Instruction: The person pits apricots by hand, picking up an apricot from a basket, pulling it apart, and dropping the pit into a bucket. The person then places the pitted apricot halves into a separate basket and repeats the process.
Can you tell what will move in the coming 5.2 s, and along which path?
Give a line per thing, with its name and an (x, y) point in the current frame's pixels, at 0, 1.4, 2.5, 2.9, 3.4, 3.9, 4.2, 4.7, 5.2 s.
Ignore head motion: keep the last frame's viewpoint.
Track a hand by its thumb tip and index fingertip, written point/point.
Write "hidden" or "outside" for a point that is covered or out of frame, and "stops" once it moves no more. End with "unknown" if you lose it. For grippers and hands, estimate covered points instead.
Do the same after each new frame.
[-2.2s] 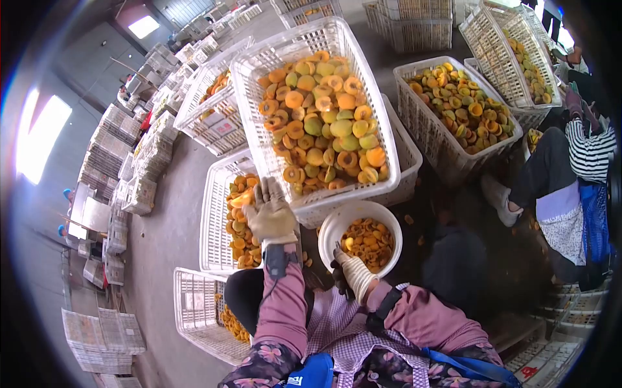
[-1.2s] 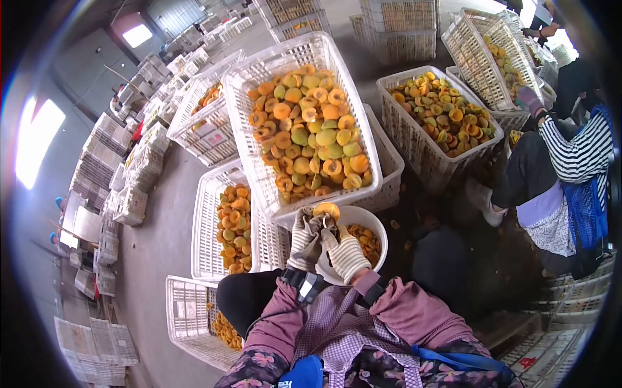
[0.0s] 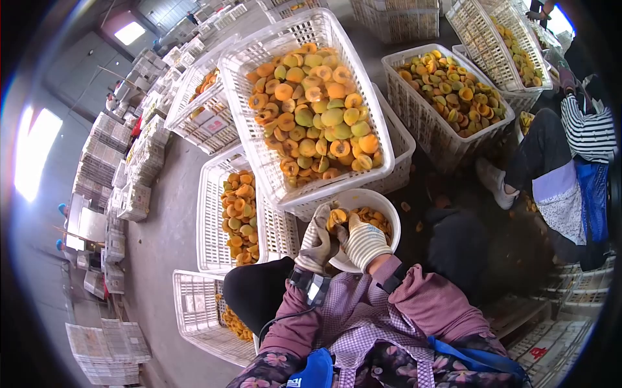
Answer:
small dark-handled paring knife: (342, 233) (331, 250) (346, 233) (339, 233) (336, 234) (336, 245) (332, 258) (344, 240) (342, 225)
orange apricot half: (336, 218) (333, 240) hidden hidden hidden hidden hidden hidden hidden
yellow-green apricot half: hidden hidden (334, 178) (332, 219) (332, 223) (331, 231) (330, 247) hidden hidden
left hand: (330, 219)/(333, 207) (325, 221)/(333, 233) (331, 187)/(329, 167) (332, 223)/(322, 209) (323, 219)/(329, 216) (314, 220)/(328, 220) (325, 220)/(337, 229) (350, 165)/(344, 155) (327, 191)/(339, 189)
right hand: (339, 228)/(352, 223) (328, 253)/(331, 252) (345, 215)/(339, 223) (334, 230)/(347, 226) (333, 234)/(335, 235) (333, 245)/(344, 241) (324, 258)/(328, 250) (348, 221)/(339, 239) (338, 223)/(340, 220)

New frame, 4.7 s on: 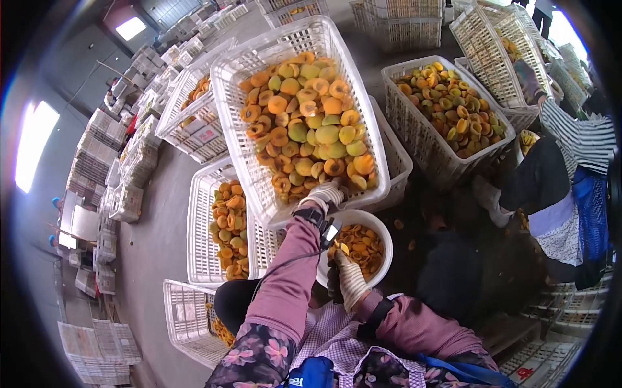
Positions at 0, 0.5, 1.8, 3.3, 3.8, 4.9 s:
small dark-handled paring knife: (334, 267) (333, 250) (323, 287) (327, 263) (317, 279) (332, 254)
orange apricot half: hidden (329, 228) (244, 229) hidden hidden hidden
yellow-orange apricot half: hidden hidden hidden (321, 250) (315, 263) (322, 243)
left hand: (343, 185)/(337, 174) (318, 218)/(331, 215) (259, 222)/(251, 217) (312, 244)/(321, 242) (306, 255)/(318, 251) (302, 228)/(318, 229)
right hand: (339, 248)/(329, 265) (329, 249)/(331, 244) (319, 276)/(318, 295) (326, 268)/(336, 266) (309, 282)/(313, 286) (328, 253)/(332, 246)

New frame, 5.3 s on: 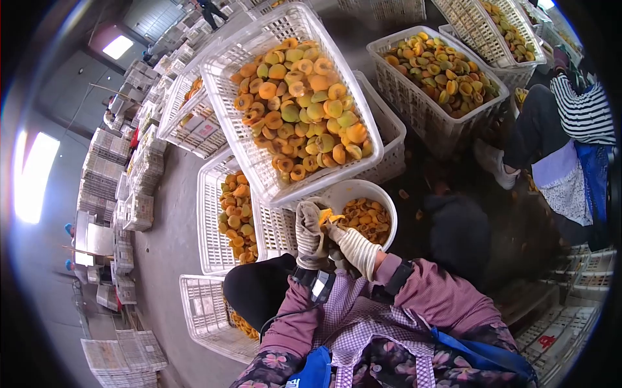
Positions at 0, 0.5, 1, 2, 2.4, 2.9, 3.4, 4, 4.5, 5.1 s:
small dark-handled paring knife: (330, 237) (327, 242) (327, 248) (335, 232) (333, 239) (330, 235) (335, 222) (331, 234) (326, 241) (330, 243)
yellow-orange apricot half: (325, 216) (325, 233) (323, 235) hidden hidden hidden hidden hidden hidden hidden
yellow-orange apricot half: hidden hidden hidden hidden hidden hidden (324, 205) (321, 223) (320, 231) hidden
left hand: (305, 208)/(322, 205) (311, 214)/(321, 212) (309, 220)/(313, 214) (316, 174)/(315, 168) (317, 173)/(312, 154) (315, 170)/(314, 154) (306, 206)/(320, 197) (303, 218)/(315, 214) (308, 219)/(312, 219) (288, 168)/(294, 164)
right hand: (328, 229)/(323, 240) (321, 246)/(322, 245) (319, 251)/(322, 247) (333, 226)/(331, 242) (329, 229)/(328, 244) (328, 225)/(326, 238) (330, 225)/(331, 219) (325, 237)/(338, 229) (319, 253)/(318, 246) (326, 233)/(326, 246)

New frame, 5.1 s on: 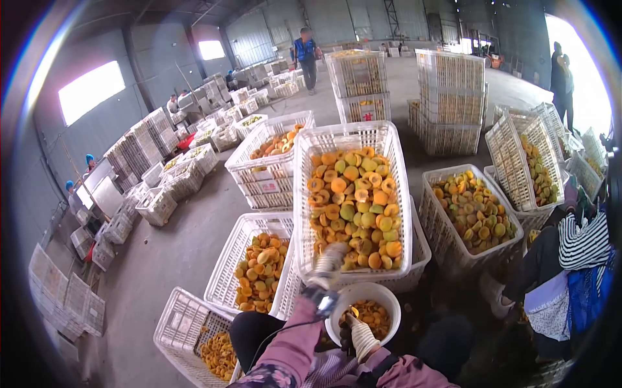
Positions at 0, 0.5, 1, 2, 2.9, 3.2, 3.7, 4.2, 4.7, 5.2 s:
small dark-handled paring knife: (347, 323) (361, 311) (352, 313) (341, 317) (339, 331) (347, 316) (355, 309) (348, 315) (340, 322) (337, 327)
orange apricot half: hidden (360, 276) (351, 301) (338, 306) (285, 256) hidden hidden hidden hidden hidden
orange apricot half: hidden hidden hidden hidden hidden hidden (355, 297) (346, 303) (340, 313) (340, 316)
left hand: (334, 255)/(339, 254) (353, 270)/(359, 266) (341, 290)/(354, 293) (335, 301)/(342, 298) (334, 269)/(329, 263) (342, 263)/(341, 255) (349, 287)/(357, 290) (345, 292)/(353, 296) (339, 301)/(344, 299) (339, 303)/(344, 307)
right hand: (347, 315)/(343, 325) (356, 306)/(354, 306) (349, 313)/(354, 308) (338, 317)/(337, 316) (337, 324)/(332, 336) (346, 312)/(341, 323) (351, 308)/(357, 306) (346, 313)/(353, 315) (333, 323)/(334, 327) (330, 329)/(332, 330)

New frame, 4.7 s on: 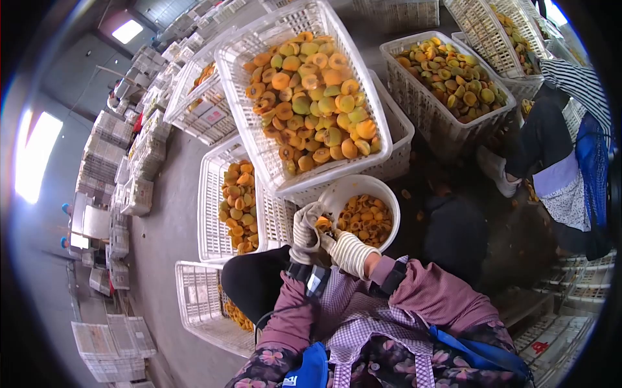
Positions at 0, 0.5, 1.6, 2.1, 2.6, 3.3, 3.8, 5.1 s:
small dark-handled paring knife: (328, 235) (328, 240) (340, 229) (338, 210) (333, 230) (323, 246) (341, 222) (333, 228)
orange apricot half: hidden hidden hidden (334, 194) (326, 216) (319, 230) hidden hidden
left hand: (316, 211)/(323, 206) (316, 213)/(326, 216) (309, 162)/(306, 150) (326, 183)/(330, 176) (316, 198)/(326, 201) (317, 213)/(329, 213) (330, 155)/(324, 148) (313, 205)/(328, 205)
right hand: (319, 239)/(325, 242) (320, 246)/(325, 246) (338, 217)/(333, 234) (332, 214)/(338, 213) (328, 230)/(335, 230) (316, 248)/(316, 262) (341, 212)/(335, 229) (325, 232)/(330, 224)

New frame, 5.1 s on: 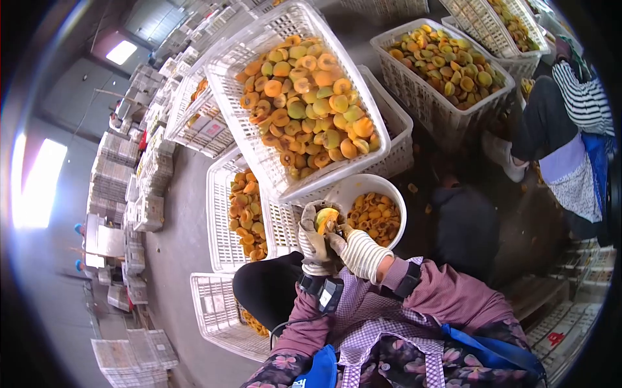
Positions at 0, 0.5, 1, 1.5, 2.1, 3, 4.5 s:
small dark-handled paring knife: (335, 232) (325, 249) (345, 226) (348, 221) (345, 215) (341, 230) (342, 238)
green-orange apricot half: (327, 219) (300, 214) hidden hidden hidden hidden hidden
yellow apricot half: hidden hidden hidden hidden (330, 204) (336, 217) (330, 229)
left hand: (312, 211)/(327, 209) (275, 210)/(291, 201) (335, 144)/(326, 131) (343, 155)/(341, 139) (335, 202)/(335, 190) (335, 218)/(338, 208) (302, 219)/(327, 217)
right hand: (327, 237)/(333, 227) (325, 247)/(325, 266) (345, 214)/(340, 232) (347, 211)/(344, 227) (339, 216)/(346, 209) (338, 230)/(339, 232) (333, 240)/(333, 239)

